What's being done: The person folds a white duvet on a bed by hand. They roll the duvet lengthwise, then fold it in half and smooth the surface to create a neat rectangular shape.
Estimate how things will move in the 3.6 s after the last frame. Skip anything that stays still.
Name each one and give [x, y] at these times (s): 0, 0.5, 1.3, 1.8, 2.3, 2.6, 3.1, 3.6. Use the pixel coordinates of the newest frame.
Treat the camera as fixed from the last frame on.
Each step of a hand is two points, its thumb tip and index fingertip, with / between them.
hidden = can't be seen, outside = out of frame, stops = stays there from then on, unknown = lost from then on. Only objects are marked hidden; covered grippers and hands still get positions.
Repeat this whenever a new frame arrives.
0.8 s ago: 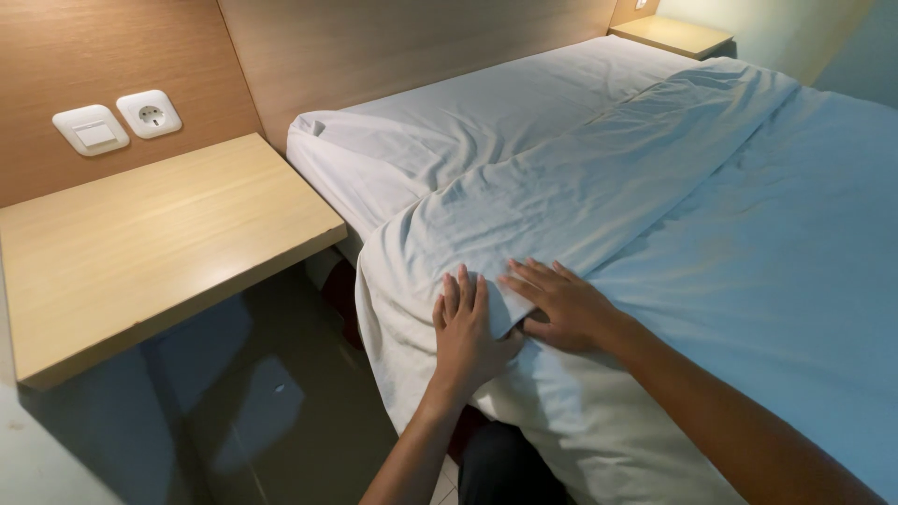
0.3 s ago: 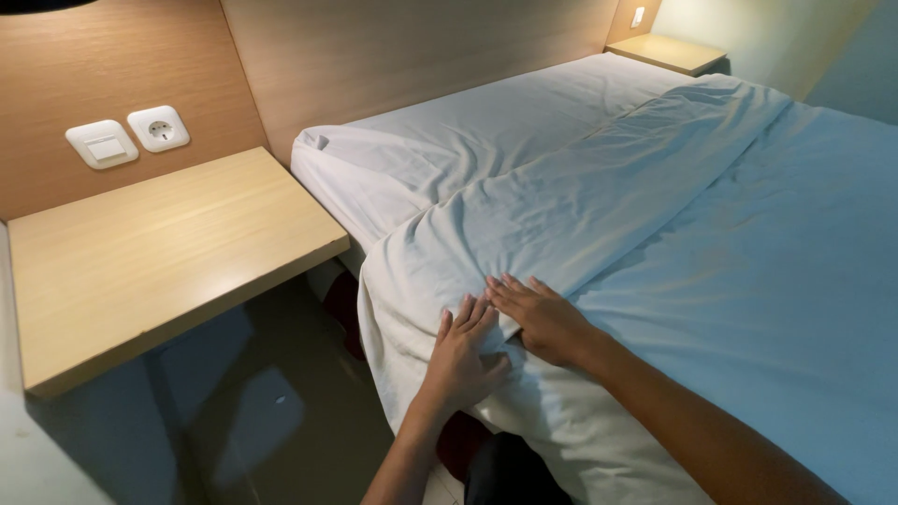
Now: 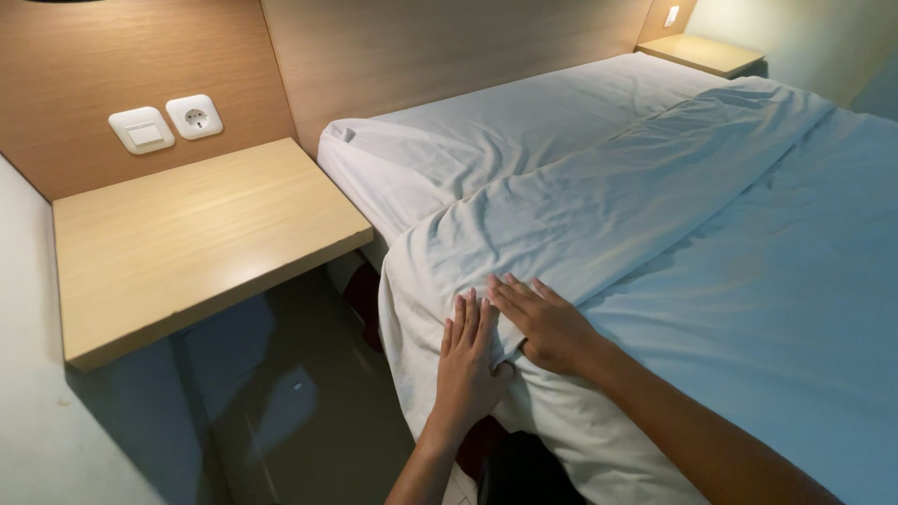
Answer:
white duvet: [702, 278] [686, 269] [686, 263] [680, 256] [678, 261] [679, 256] [707, 270] [707, 270]
left hand: [501, 368]/[485, 298] [472, 370]/[464, 313] [509, 267]/[493, 238] [501, 248]/[478, 216] [502, 245]/[476, 207] [499, 242]/[475, 203] [489, 233]/[477, 205] [499, 236]/[480, 202]
right hand: [534, 334]/[494, 288] [527, 336]/[484, 293] [517, 287]/[512, 257] [510, 251]/[505, 220] [501, 239]/[505, 207] [498, 234]/[504, 200] [509, 238]/[519, 210] [568, 248]/[569, 227]

